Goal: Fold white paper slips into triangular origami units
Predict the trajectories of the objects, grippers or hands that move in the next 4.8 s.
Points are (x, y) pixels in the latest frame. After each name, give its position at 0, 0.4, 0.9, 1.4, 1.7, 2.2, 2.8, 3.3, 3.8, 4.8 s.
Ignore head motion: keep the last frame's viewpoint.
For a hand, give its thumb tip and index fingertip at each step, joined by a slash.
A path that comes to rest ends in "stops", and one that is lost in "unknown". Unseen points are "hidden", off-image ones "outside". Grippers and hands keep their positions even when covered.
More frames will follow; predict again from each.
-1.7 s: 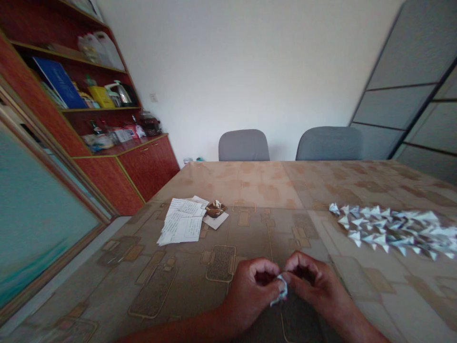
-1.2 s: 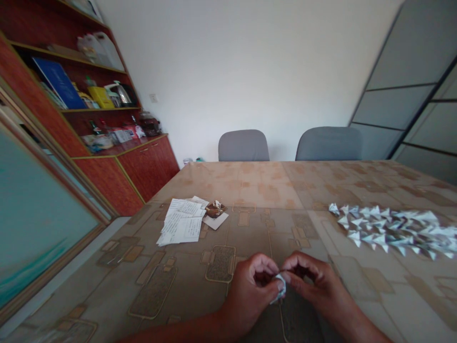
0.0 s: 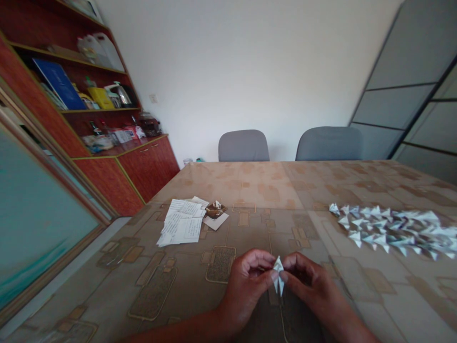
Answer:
folded white paper slip: (278, 276) (278, 277) (280, 280) (279, 284) (280, 283) (279, 277) (280, 265) (281, 267) (280, 271) (281, 278)
left hand: (280, 273)/(276, 267) (279, 266)/(277, 270) (281, 272)/(275, 264) (277, 265)/(272, 269) (281, 264)/(277, 264) (274, 259)/(269, 271) (274, 258)/(269, 268) (277, 261)/(273, 269) (280, 265)/(276, 269) (286, 276)/(279, 279)
right hand: (279, 273)/(283, 279) (279, 273)/(282, 278) (280, 273)/(286, 277) (277, 278)/(287, 277) (280, 279)/(286, 277) (281, 272)/(289, 287) (289, 259)/(290, 277) (288, 262)/(289, 283) (285, 272)/(285, 278) (285, 274)/(287, 280)

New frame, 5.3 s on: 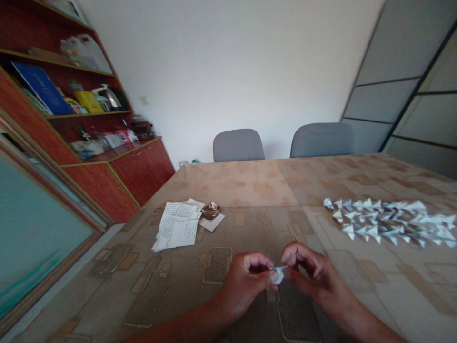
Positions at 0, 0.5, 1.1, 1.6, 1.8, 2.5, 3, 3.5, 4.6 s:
left hand: (282, 273)/(276, 279) (282, 274)/(275, 279) (281, 289)/(284, 284) (283, 293)/(283, 287) (284, 293)/(282, 288) (283, 298)/(283, 289) (281, 297)/(279, 293) (277, 297)/(281, 295) (269, 302)/(272, 300)
right hand: (283, 268)/(288, 274) (280, 267)/(288, 281) (292, 265)/(291, 270) (297, 262)/(295, 262) (291, 258)/(288, 259) (290, 263)/(286, 260) (292, 261)/(287, 260) (296, 266)/(289, 255) (290, 257)/(283, 258)

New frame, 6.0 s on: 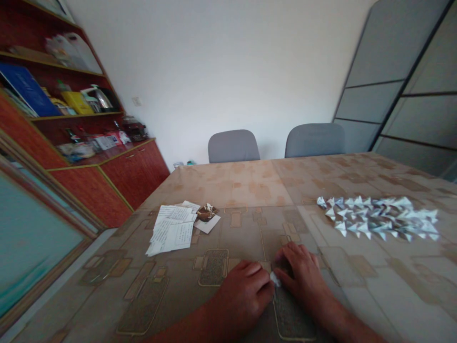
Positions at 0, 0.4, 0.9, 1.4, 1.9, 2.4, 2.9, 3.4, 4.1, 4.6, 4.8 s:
left hand: (276, 289)/(267, 293) (274, 294)/(266, 296) (269, 298)/(264, 295) (266, 285)/(262, 290) (267, 289)/(265, 289) (274, 285)/(272, 284) (275, 285)/(268, 288) (271, 289)/(266, 288) (276, 290)/(273, 283) (273, 287)/(272, 289) (271, 285)/(269, 290)
right hand: (282, 270)/(277, 266) (290, 267)/(285, 266) (288, 276)/(281, 271) (289, 279)/(285, 277) (287, 279)/(284, 276) (291, 279)/(286, 281) (283, 275)/(281, 279) (287, 274)/(284, 277) (290, 282)/(285, 280) (293, 285)/(285, 288) (289, 283)/(286, 293)

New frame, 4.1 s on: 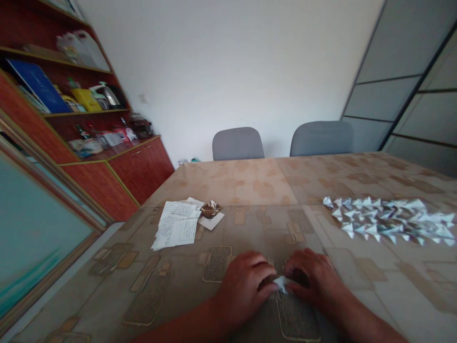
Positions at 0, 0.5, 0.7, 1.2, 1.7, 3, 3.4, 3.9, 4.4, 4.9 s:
left hand: (279, 289)/(276, 282) (277, 287)/(275, 288) (275, 285)/(272, 289) (272, 286)/(261, 294) (271, 283)/(267, 290) (263, 291)/(264, 289) (276, 297)/(269, 295) (270, 294)/(268, 294) (275, 297)/(272, 284) (278, 283)/(277, 283)
right hand: (294, 282)/(289, 280) (297, 285)/(289, 288) (293, 283)/(290, 293) (290, 286)/(282, 269) (284, 280)/(277, 271) (289, 289)/(297, 301) (289, 284)/(288, 291) (302, 281)/(298, 284) (295, 287)/(291, 285) (288, 275)/(291, 280)

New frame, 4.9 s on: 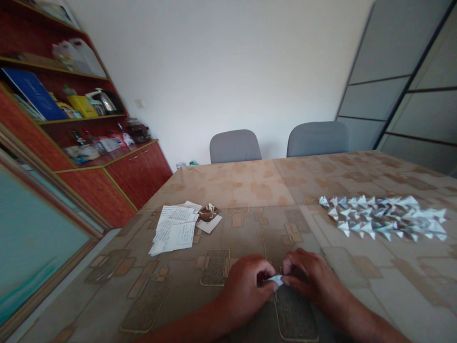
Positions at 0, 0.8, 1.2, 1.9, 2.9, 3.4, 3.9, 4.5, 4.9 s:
folded white paper slip: (277, 280) (280, 276) (283, 274) (278, 264) (276, 286) stops
left hand: (276, 285)/(275, 285) (273, 274)/(274, 289) (278, 273)/(277, 287) (271, 267)/(265, 280) (267, 290)/(273, 281) (262, 292)/(267, 290) (264, 293)/(267, 291) stops
right hand: (286, 276)/(289, 281) (287, 268)/(295, 273) (289, 266)/(297, 273) (291, 271)/(286, 261) (281, 280)/(281, 284) (278, 281)/(282, 292) (278, 281)/(280, 288) (279, 280)/(283, 288) (280, 278)/(286, 289)

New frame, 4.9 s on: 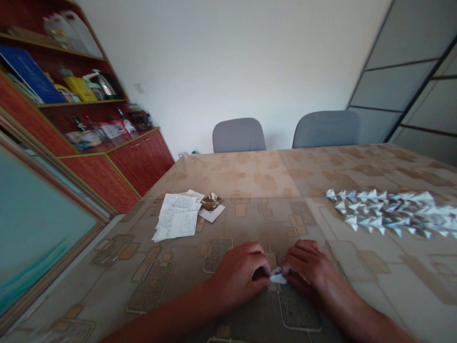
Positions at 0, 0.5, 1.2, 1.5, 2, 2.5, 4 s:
folded white paper slip: (278, 277) (278, 278) (278, 275) (278, 275) (279, 277) (280, 277) (277, 253)
left hand: (268, 282)/(270, 280) (267, 283)/(270, 280) (271, 281)/(276, 277) (271, 280)/(274, 274) (271, 279)/(276, 276) (273, 282)/(275, 280) (282, 262)/(280, 260)
right hand: (283, 268)/(289, 279) (284, 271)/(287, 282) (286, 272)/(286, 275) (287, 270)/(287, 276) (287, 270)/(287, 278) (287, 273)/(288, 286) (286, 254)/(288, 264)

